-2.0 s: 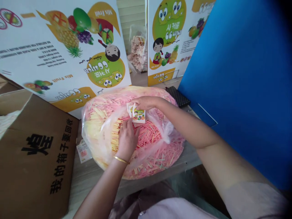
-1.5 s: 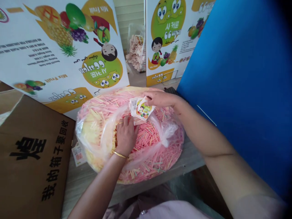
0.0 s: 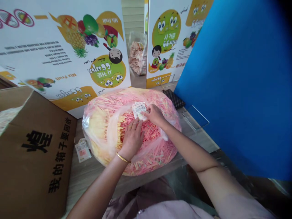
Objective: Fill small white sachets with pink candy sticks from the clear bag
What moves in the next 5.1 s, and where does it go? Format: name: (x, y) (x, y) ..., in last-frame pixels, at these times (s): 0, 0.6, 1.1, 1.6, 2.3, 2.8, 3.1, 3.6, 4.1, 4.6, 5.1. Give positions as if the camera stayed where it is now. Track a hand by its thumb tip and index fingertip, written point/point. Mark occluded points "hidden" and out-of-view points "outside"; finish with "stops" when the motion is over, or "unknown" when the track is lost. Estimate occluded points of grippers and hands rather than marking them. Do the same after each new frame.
stack of small white printed sachets: (140, 111) (133, 118) stops
small white printed sachet: hidden (140, 113) (141, 115) (128, 139) (115, 140) (118, 141) (120, 141) (122, 141) (123, 137) (126, 135) (128, 137)
bunch of pink candy sticks: hidden hidden hidden hidden hidden (137, 130) (136, 127) (135, 126) (132, 121) (132, 128) (133, 133)
left hand: (143, 131)/(142, 121) (123, 126)/(123, 122) (120, 130)/(124, 125) (127, 140)/(128, 144) (115, 139)/(115, 137) (114, 141)/(118, 137) (116, 141)/(119, 137) (117, 140)/(122, 138) (123, 139)/(126, 138) (126, 138)/(128, 137) (125, 141)/(129, 138)
right hand: (143, 112)/(147, 111) (146, 112)/(148, 113) (145, 115)/(148, 119) (130, 139)/(135, 140) (142, 139)/(138, 138) (137, 133)/(136, 134) (135, 130)/(133, 130) (132, 128)/(133, 130) (131, 121)/(127, 120) (127, 131)/(128, 128) (126, 136)/(134, 137)

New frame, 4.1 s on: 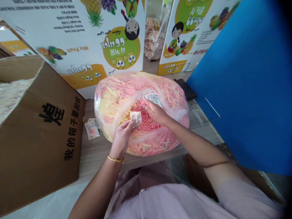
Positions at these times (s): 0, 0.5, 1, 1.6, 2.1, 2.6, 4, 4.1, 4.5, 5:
small white printed sachet: (136, 119) (138, 118) (139, 120) (144, 122) (146, 121) (144, 116) stops
bunch of pink candy sticks: (144, 105) (146, 111) (146, 116) (150, 116) (153, 115) (150, 107) (146, 110) (146, 110) (143, 113) hidden
left hand: (136, 120)/(137, 120) (139, 119)/(140, 120) (137, 123)/(140, 121) (141, 123)/(145, 122) (142, 122)/(147, 123) (142, 118)/(146, 118) (141, 119)/(144, 120) (141, 119)/(144, 120) (140, 118)/(145, 117) (141, 118)/(144, 117)
right hand: (143, 105)/(139, 104) (141, 113)/(141, 111) (140, 118)/(146, 120) (165, 94)/(156, 110) (166, 90)/(155, 104) (156, 91)/(151, 103) (143, 102)/(139, 109) (144, 100)/(140, 108) (140, 106)/(133, 110) (140, 103)/(131, 106)

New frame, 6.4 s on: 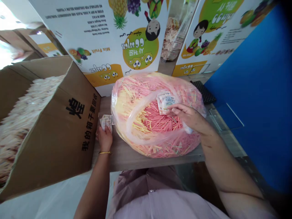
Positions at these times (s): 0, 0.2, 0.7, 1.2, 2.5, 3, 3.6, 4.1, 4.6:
small white printed sachet: hidden hidden (168, 102) (177, 95) (144, 119) (147, 117) (155, 118) (156, 117) (159, 118)
bunch of yellow and pink candy sticks: hidden hidden hidden hidden hidden (150, 103) (165, 109) (161, 117) (182, 97)
right hand: (172, 110)/(167, 109) (173, 109)/(168, 109) (170, 101)/(174, 103) (180, 92)/(181, 100) (145, 100)/(144, 98) (152, 101)/(150, 99) (158, 111)/(158, 112) (159, 119)/(157, 114) (178, 90)/(165, 108)

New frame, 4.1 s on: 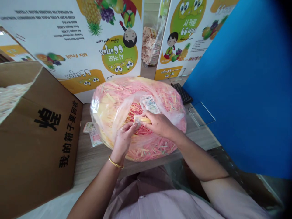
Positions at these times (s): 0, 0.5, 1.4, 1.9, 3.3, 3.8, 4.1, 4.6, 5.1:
small white printed sachet: (138, 120) (142, 122) (141, 122) (141, 125) (93, 135) (95, 137) stops
small white printed sachet: hidden hidden hidden hidden (149, 106) (152, 106) (150, 104) (129, 126) (131, 124)
bunch of yellow and pink candy sticks: (145, 120) (159, 100) (144, 112) (141, 127) hidden hidden hidden hidden hidden
left hand: (138, 124)/(139, 124) (137, 124)/(140, 124) (138, 123)/(141, 123) (137, 122)/(141, 121) (97, 136)/(92, 134) (120, 139)/(119, 133) (139, 125)/(135, 116) (128, 123)/(128, 118) (130, 124)/(131, 121)
right hand: (143, 123)/(141, 118) (154, 95)/(146, 111) (137, 110)/(131, 113) (138, 112)/(131, 113) (153, 108)/(156, 108) (157, 104)/(159, 108) (155, 106)/(154, 110) (130, 106)/(131, 105) (135, 103)/(133, 103)

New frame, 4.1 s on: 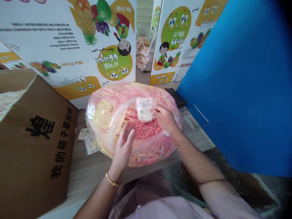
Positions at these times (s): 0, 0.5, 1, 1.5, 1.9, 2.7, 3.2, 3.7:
small white printed sachet: (145, 109) (125, 132) (127, 129) (127, 128) (126, 129) (130, 129) (131, 127) (131, 126)
bunch of yellow and pink candy sticks: hidden hidden hidden (135, 110) (138, 114) (136, 112) (138, 121) (137, 124)
left hand: (134, 130)/(131, 121) (123, 128)/(124, 124) (126, 129)/(127, 126) (124, 128)/(127, 127) (122, 129)/(125, 128) (127, 127)/(129, 127) (130, 128)/(133, 128) (131, 130)/(134, 130)
right hand: (150, 110)/(149, 115) (126, 111)/(126, 110) (130, 109)/(128, 108) (139, 109)/(135, 108) (138, 118)/(140, 115) (134, 112)/(132, 111) (135, 124)/(136, 123) (135, 127)/(133, 122)

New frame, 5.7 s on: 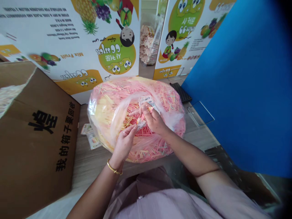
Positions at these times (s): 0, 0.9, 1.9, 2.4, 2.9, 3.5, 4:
bunch of yellow and pink candy sticks: (148, 111) (150, 110) (147, 113) (147, 117) (153, 107) (143, 112) (138, 116)
right hand: (143, 106)/(141, 115) (147, 102)/(145, 112) (144, 105)/(142, 115) (144, 120)/(143, 118) (146, 105)/(148, 117) (142, 106)/(139, 117) (138, 107)/(129, 115)

